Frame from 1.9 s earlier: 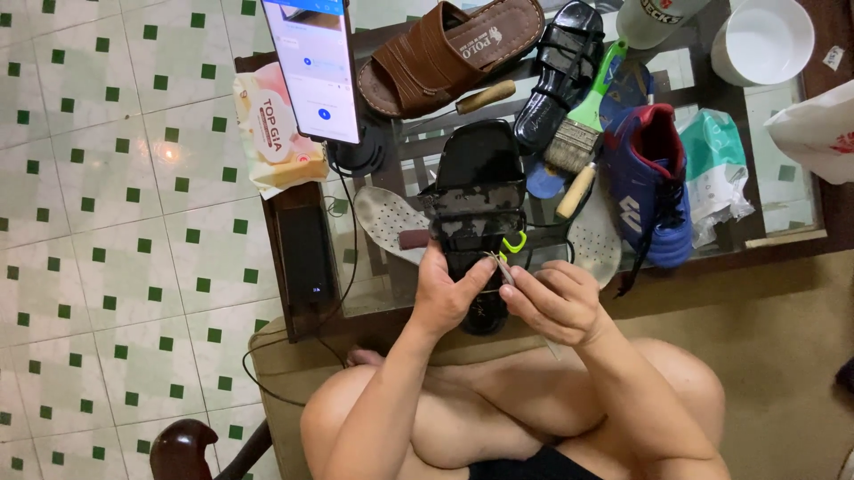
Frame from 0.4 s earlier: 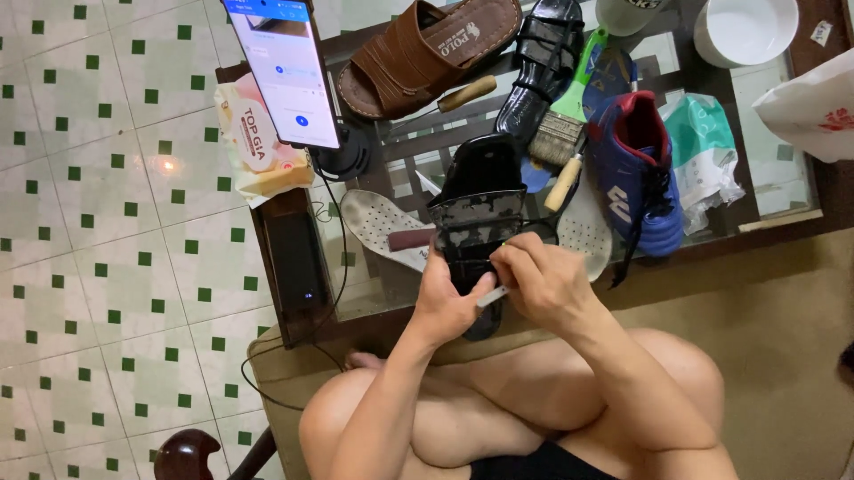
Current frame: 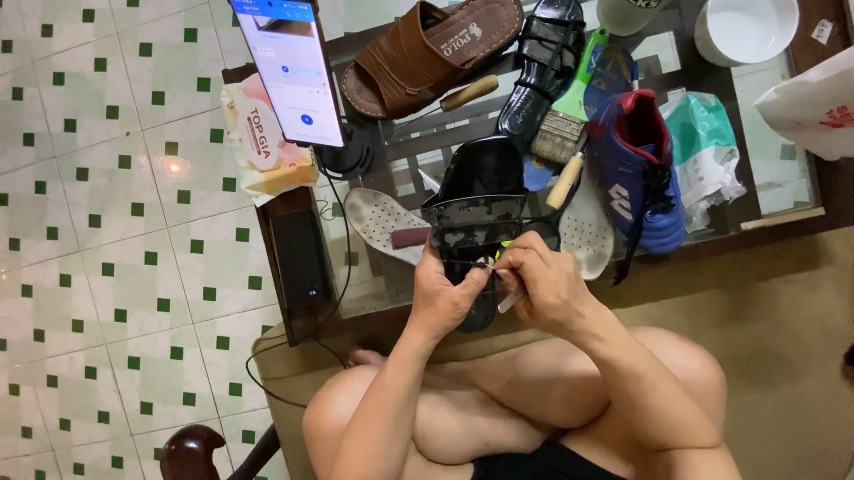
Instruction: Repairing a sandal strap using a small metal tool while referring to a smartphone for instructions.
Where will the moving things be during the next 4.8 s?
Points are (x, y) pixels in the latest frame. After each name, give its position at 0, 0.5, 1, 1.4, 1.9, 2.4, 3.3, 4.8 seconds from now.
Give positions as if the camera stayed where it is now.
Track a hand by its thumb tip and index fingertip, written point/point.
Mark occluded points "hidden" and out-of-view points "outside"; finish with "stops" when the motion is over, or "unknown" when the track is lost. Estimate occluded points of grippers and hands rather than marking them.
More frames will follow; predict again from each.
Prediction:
black sandal with camouflage strap: (479, 227) (479, 224) (478, 224) (486, 227) (504, 225) (499, 220) stops
small flat metal tool: (507, 301) (500, 305) (513, 290) (524, 290) (497, 279) (502, 295) (520, 270) hidden
black shoelace: (544, 223) (541, 221) (540, 221) (540, 223) (445, 227) stops
left hand: (489, 266)/(469, 236) (479, 259)/(469, 225) (472, 258)/(466, 217) (473, 269)/(472, 214) (501, 295)/(502, 254) (486, 273)/(499, 243) (485, 257)/(496, 244) (491, 257)/(494, 244)
right hand: (500, 268)/(498, 268) (510, 264)/(494, 259) (508, 256)/(500, 256) (503, 259)/(500, 253) (498, 253)/(490, 254) (494, 265)/(489, 264) (510, 251)/(493, 245) (504, 252)/(496, 242)

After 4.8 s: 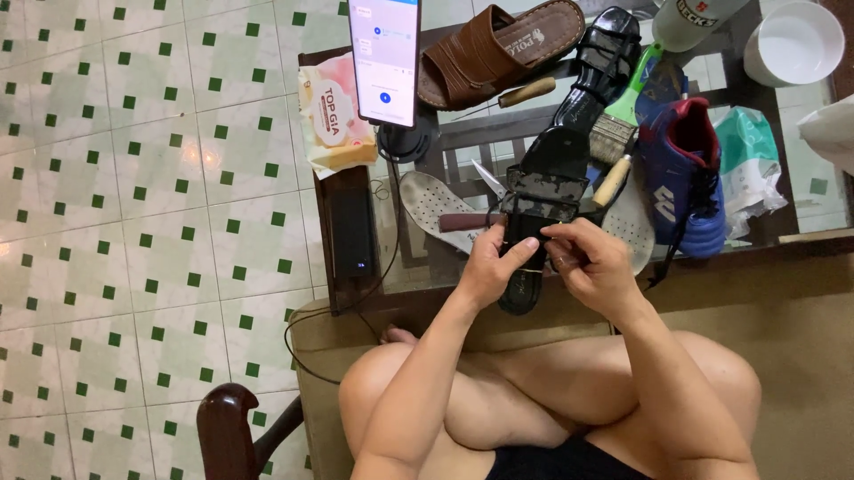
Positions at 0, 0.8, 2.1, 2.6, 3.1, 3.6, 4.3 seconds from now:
black sandal with camouflage strap: (542, 213) (522, 204) (561, 189) (551, 191) (533, 204) (521, 196) (531, 205)
small flat metal tool: hidden hidden (598, 221) (587, 222) hidden hidden (561, 272)
black shoelace: (491, 213) (548, 249) (491, 221) (510, 230) (532, 239) (555, 250) (589, 215)
left hand: (536, 246)/(538, 236) (497, 220)/(516, 213) (405, 148)/(372, 109) (514, 235)/(507, 212) (528, 242)/(524, 221) (530, 231)/(525, 212) (514, 244)/(516, 219)
right hand: (550, 241)/(545, 231) (565, 226)/(551, 223) (566, 222)/(565, 230) (559, 224)/(557, 230) (551, 241)/(540, 241) (554, 231)/(544, 228) (558, 229)/(552, 232)

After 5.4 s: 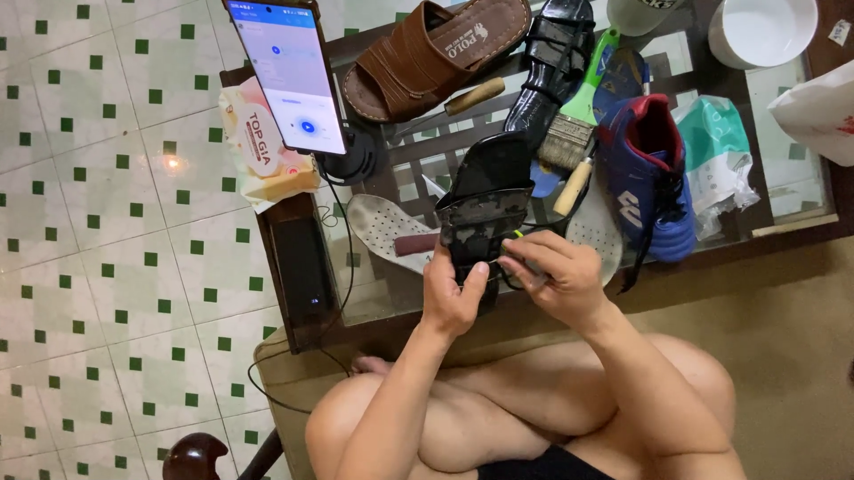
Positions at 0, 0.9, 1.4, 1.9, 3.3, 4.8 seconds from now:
small flat metal tool: (531, 269) (488, 296) (528, 250) hidden hidden (569, 239)
black shoelace: (547, 225) hidden hidden hidden (545, 226) (526, 263)
left hand: (477, 265)/(459, 221) (486, 265)/(479, 240) (486, 263)/(483, 237) (485, 265)/(470, 234) (488, 266)/(477, 235) (477, 263)/(468, 222)
right hand: (507, 257)/(504, 246) (500, 264)/(499, 273) (506, 274)/(498, 246) (499, 256)/(503, 258) (510, 250)/(525, 269) (541, 235)/(539, 241)

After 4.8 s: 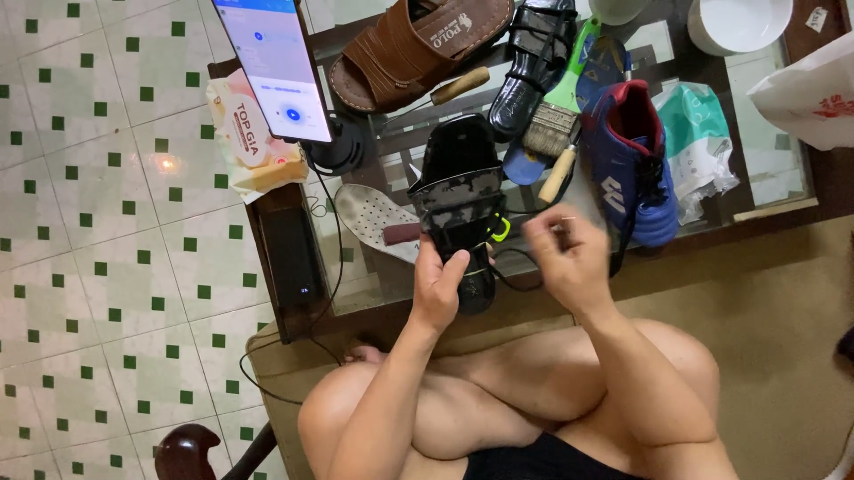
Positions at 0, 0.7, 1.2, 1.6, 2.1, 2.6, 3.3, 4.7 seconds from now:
black sandal with camouflage strap: (460, 211) (459, 206) (515, 178) (519, 174) (484, 203) (448, 208) (457, 205) (468, 218)
black shoelace: (518, 253) (519, 209) (554, 226) (558, 223) (526, 244) (520, 237) (518, 196) (530, 214)
left hand: (470, 255)/(460, 215) (465, 251)/(450, 211) (342, 152)/(294, 116) (342, 154)/(297, 120) (475, 244)/(469, 218) (465, 240)/(469, 233) (439, 227)/(459, 227) (471, 238)/(470, 244)
right hand: (533, 225)/(531, 232) (541, 213)/(551, 202) (510, 223)/(508, 233) (517, 217)/(516, 231) (487, 252)/(499, 263) (507, 237)/(506, 246) (586, 188)/(554, 176) (524, 239)/(527, 247)

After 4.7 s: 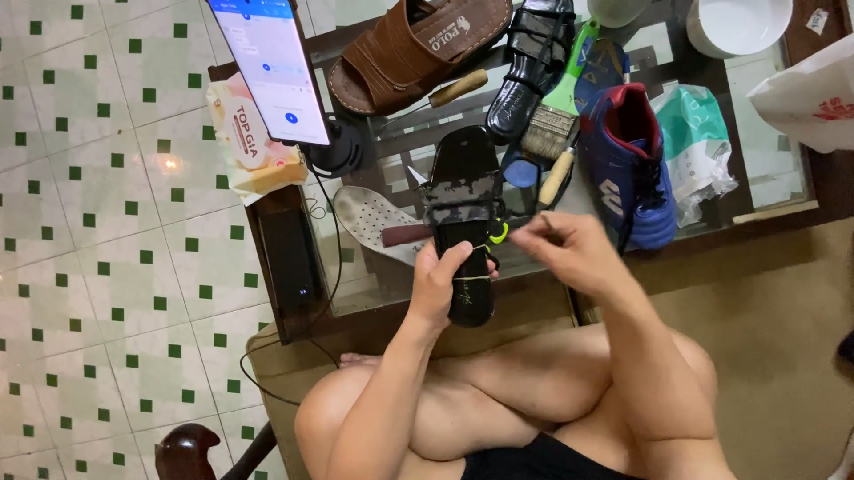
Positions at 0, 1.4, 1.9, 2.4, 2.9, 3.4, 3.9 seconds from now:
black sandal with camouflage strap: (464, 220) (473, 225) (475, 226) (428, 215) (458, 216) (476, 225) (477, 229)
small flat metal tool: (550, 232) (531, 231) (728, 188) (651, 217) (579, 244) (513, 269) (506, 264)
black shoelace: (526, 216) (572, 196) (574, 213) (681, 204) (549, 189) stops
left hand: (468, 240)/(467, 246) (475, 247)/(475, 252) (475, 254)/(479, 246) (427, 244)/(435, 231) (436, 254)/(454, 242) (436, 251)/(470, 241) (442, 258)/(475, 235)
right hand: (520, 241)/(523, 249) (488, 247)/(490, 260) (675, 176)/(681, 185) (853, 178)/(825, 192) (506, 254)/(507, 218) (510, 262)/(510, 262) (525, 263)/(518, 273)

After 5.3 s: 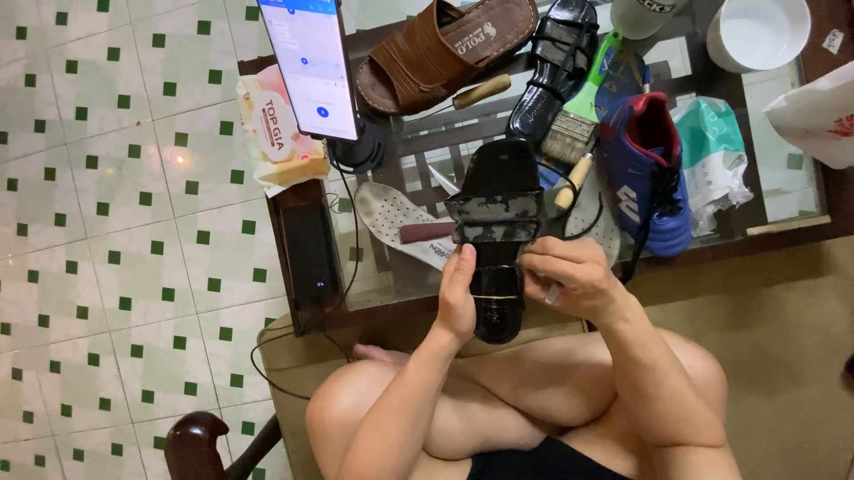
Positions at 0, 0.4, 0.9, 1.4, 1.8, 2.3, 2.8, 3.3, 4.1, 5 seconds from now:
black sandal with camouflage strap: (498, 233) (496, 232) (476, 217) (476, 215) (480, 218) (488, 222) (489, 220) (494, 221) (487, 218) (487, 219)
small flat metal tool: (550, 292) (547, 294) (534, 281) (521, 269) (517, 273) (531, 261) (546, 249) (538, 254) (541, 273) (562, 255)
left hand: (469, 253)/(491, 233) (486, 257)/(489, 230) (456, 249)/(470, 225) (474, 249)/(474, 241) (476, 262)/(476, 238) (486, 264)/(479, 224) (494, 264)/(482, 227) (492, 265)/(484, 226) (482, 263)/(479, 219) (481, 260)/(476, 219)
right hand: (521, 266)/(521, 266) (518, 268)/(519, 276) (519, 241)/(498, 247) (508, 248)/(505, 241) (500, 256)/(495, 250) (507, 258)/(505, 256) (521, 251)/(517, 249) (510, 254)/(508, 254) (513, 260)/(517, 259) (532, 244)/(525, 260)

